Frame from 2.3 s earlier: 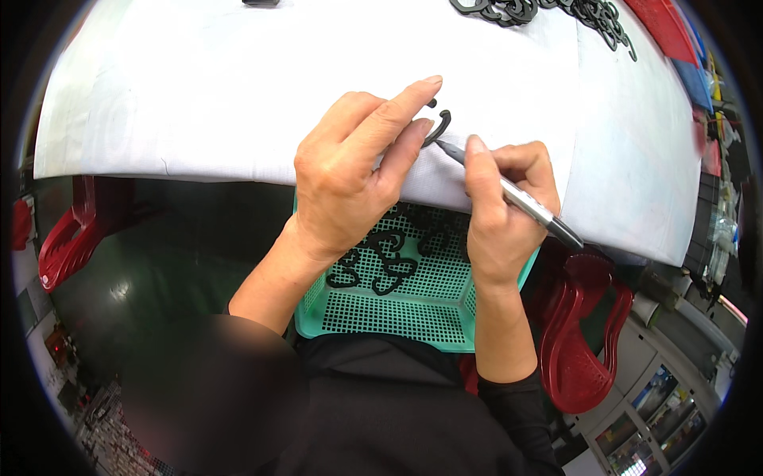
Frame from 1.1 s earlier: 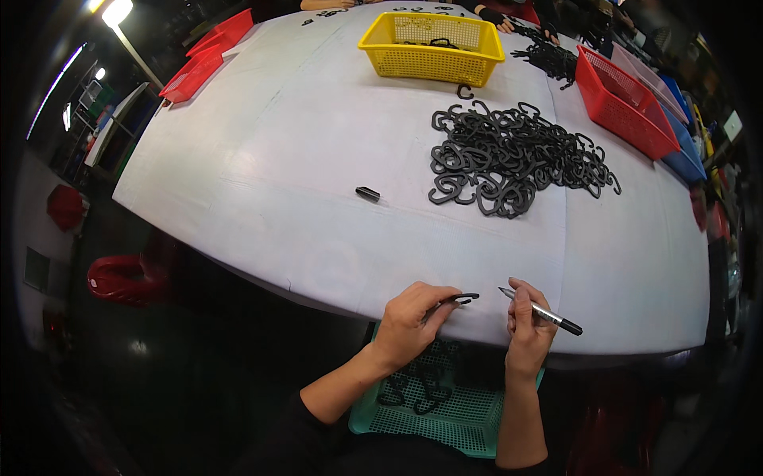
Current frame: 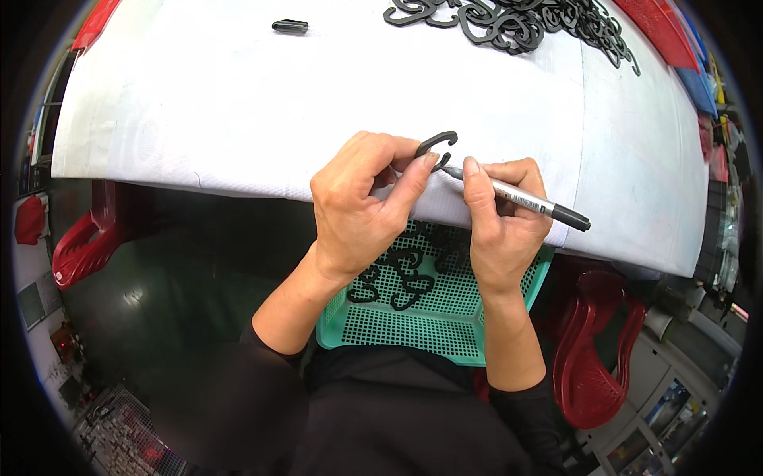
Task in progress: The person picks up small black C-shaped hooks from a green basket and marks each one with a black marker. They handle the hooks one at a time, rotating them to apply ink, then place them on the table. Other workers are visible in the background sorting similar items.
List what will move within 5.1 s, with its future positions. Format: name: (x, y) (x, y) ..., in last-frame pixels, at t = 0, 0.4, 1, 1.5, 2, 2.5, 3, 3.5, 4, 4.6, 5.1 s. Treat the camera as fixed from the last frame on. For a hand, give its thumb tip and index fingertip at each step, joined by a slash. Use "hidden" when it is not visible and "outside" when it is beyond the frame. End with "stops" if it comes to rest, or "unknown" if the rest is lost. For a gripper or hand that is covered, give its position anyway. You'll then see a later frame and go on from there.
black and silver marker: (516, 198) (533, 205) (522, 188) (517, 187) (516, 66) (474, 160) (533, 211) (529, 198) (527, 198) (527, 185) (524, 185)
black C-shaped hook: (435, 149) (436, 152) (424, 179) (424, 179) hidden hidden hidden hidden hidden hidden hidden
black C-shaped hook: hidden hidden hidden hidden (488, 28) (447, 108) (432, 133) (440, 148) (447, 153) (447, 143) (447, 143)
left hand: (426, 159)/(416, 157) (419, 158)/(416, 150) (406, 169)/(428, 148) (404, 171)/(427, 149) (394, 216)/(442, 213) (435, 129)/(443, 109) (426, 142)/(430, 103) (430, 152)/(431, 135) (431, 159)/(433, 144) (436, 146)/(434, 134) (441, 150)/(438, 136)
right hand: (468, 163)/(480, 180) (495, 167)/(506, 187) (471, 160)/(485, 181) (471, 161)/(484, 179) (511, 51)/(496, 31) (465, 161)/(452, 147) (492, 175)/(498, 148) (488, 166)/(496, 183) (486, 164)/(497, 181) (479, 154)/(492, 169) (477, 155)/(492, 173)

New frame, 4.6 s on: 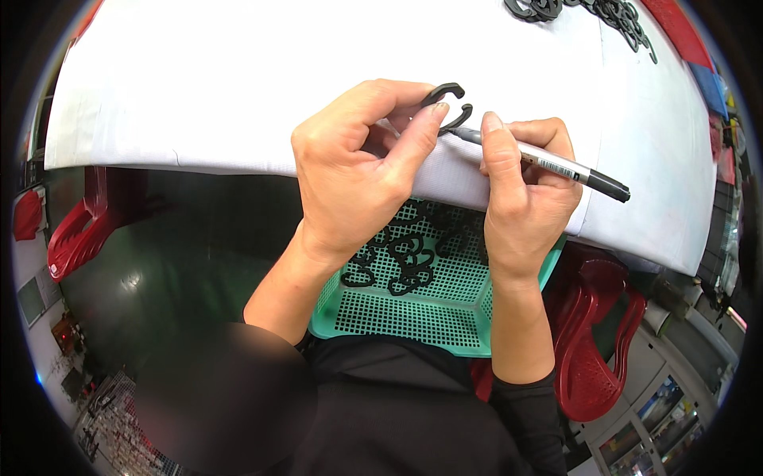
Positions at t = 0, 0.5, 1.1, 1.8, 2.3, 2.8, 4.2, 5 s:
black and silver marker: (540, 161) (537, 160) (552, 158) (537, 158) (567, 174) (576, 155) (533, 162) (551, 148)
black C-shaped hook: (446, 107) (447, 107) (435, 139) (432, 143) (436, 142) (470, 146) (450, 108) (443, 122)
left hand: (433, 110)/(431, 96) (439, 115)/(435, 99) (404, 126)/(435, 96) (407, 135)/(436, 104) (415, 128)/(445, 94) (433, 138)/(476, 108) (433, 113)/(453, 75) (418, 126)/(446, 78)
right hand: (484, 121)/(500, 140) (481, 122)/(499, 144) (497, 119)/(515, 145) (476, 125)/(496, 151) (514, 120)/(521, 115) (518, 105)/(521, 102) (472, 127)/(494, 141) (494, 116)/(512, 136)

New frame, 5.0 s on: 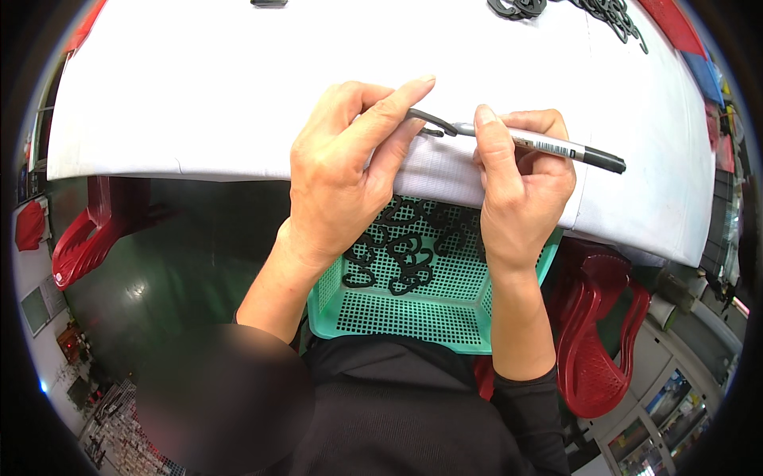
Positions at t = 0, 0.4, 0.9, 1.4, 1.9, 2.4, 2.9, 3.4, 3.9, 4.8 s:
black and silver marker: (536, 143) (524, 134) (524, 133) (537, 144) (469, 200) (533, 188) (532, 145) (529, 145) (526, 143) (546, 172)
black C-shaped hook: (430, 123) (436, 139) (436, 142) (416, 142) (410, 147) (404, 143) (415, 139) (427, 138) (439, 138) (438, 109)
left hand: (408, 128)/(430, 81) (398, 133)/(439, 92) (390, 132)/(442, 92) (387, 136)/(424, 97) (378, 143)/(410, 111) (378, 142)/(411, 108) (394, 133)/(436, 92) (391, 123)/(438, 87) (401, 121)/(455, 82) (417, 121)/(439, 77)
right hand: (479, 114)/(498, 133) (468, 111)/(485, 128) (463, 108)/(483, 129) (486, 115)/(503, 132) (446, 159)/(446, 122) (498, 149)/(498, 114) (480, 118)/(490, 132) (485, 116)/(489, 129) (482, 115)/(487, 130) (515, 138)/(518, 145)

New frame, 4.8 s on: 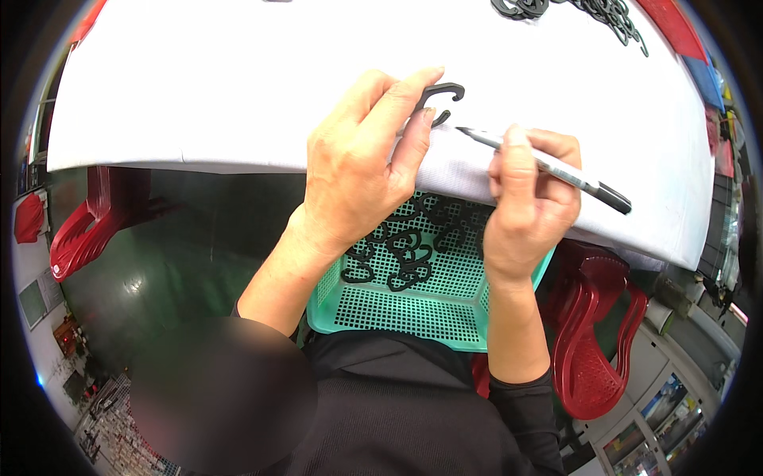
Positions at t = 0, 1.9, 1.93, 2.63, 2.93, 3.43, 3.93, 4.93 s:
black and silver marker: (546, 165) (611, 90) (614, 92) (583, 53) (597, 75) (511, 107) (563, 152) (549, 168)
black C-shaped hook: hidden (546, 58) (547, 57) (553, 127) (553, 127) (468, 112) (471, 108) (431, 118)
black C-shaped hook: hidden (505, 56) (505, 56) (538, 69) stops
black C-shaped hook: hidden (516, 66) (516, 66) (562, 72) (568, 78) (578, 91) stops
left hand: (419, 114)/(442, 71) (470, 90)/(482, 37) (477, 85)/(489, 33) (476, 49)/(487, 13) (522, 88)/(531, 42) (459, 109)/(475, 67) (482, 131)/(481, 82) (423, 113)/(437, 83)
right hand: (515, 132)/(518, 139) (563, 50)/(577, 46) (565, 50)/(580, 46) (574, 42)/(576, 29) (554, 42)/(563, 36) (487, 77)/(491, 66) (536, 141)/(551, 118) (494, 136)/(506, 144)

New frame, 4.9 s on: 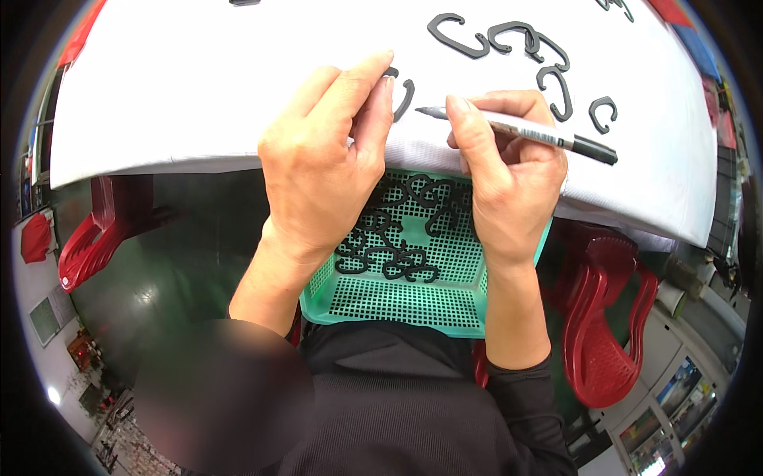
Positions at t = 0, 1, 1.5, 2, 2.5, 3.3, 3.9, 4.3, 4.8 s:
black and silver marker: (519, 129) (501, 115) (504, 115) (525, 116) (496, 119) (489, 117) (482, 136) (557, 101) (509, 121)
black C-shaped hook: (395, 95) (393, 93) (392, 92) (399, 115) (377, 131) (379, 133) (396, 140) (426, 57) (380, 84)
right hand: (454, 101)/(470, 110) (428, 92)/(447, 108) (437, 93)/(455, 110) (467, 92)/(483, 108) (425, 110)/(450, 124) (420, 110)/(445, 123) (419, 121)/(400, 90) (463, 68)/(486, 45) (446, 94)/(456, 85)

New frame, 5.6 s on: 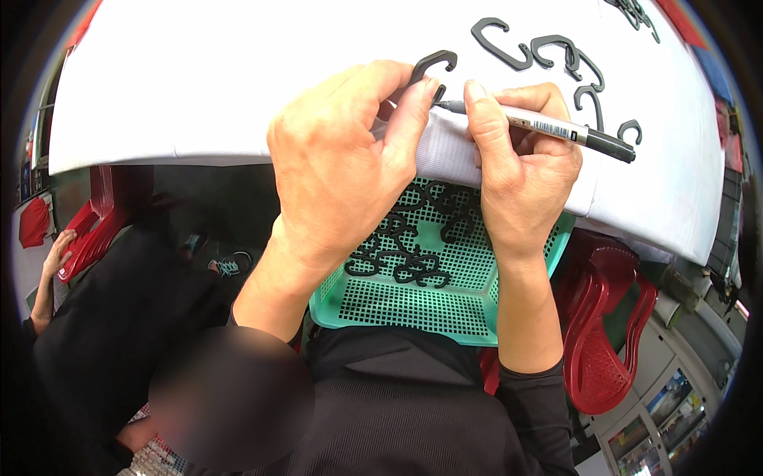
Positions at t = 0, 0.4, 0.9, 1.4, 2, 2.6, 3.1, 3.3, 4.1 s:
black and silver marker: (536, 123) (534, 122) (565, 126) (534, 116) (560, 127) (515, 102) (531, 130) (524, 133) (551, 130)
black C-shaped hook: (432, 76) (434, 77) (430, 95) (415, 120) (415, 125) hidden hidden hidden hidden
black C-shaped hook: (501, 44) (501, 44) (501, 44) (501, 44) (501, 44) (480, 51) (462, 99) (459, 100) (396, 125)
left hand: (428, 88)/(408, 86) (429, 90)/(408, 84) (397, 93)/(417, 70) (392, 106)/(418, 77) (393, 118)/(420, 87) (414, 120)/(444, 67) (431, 115)/(452, 75) (428, 107)/(447, 62) (402, 110)/(410, 81)
right hand: (469, 89)/(488, 107) (466, 90)/(485, 107) (508, 89)/(524, 108) (467, 90)/(488, 110) (513, 90)/(525, 98) (487, 87)/(492, 65) (477, 112)/(488, 84) (475, 111)/(484, 86) (509, 91)/(506, 100)

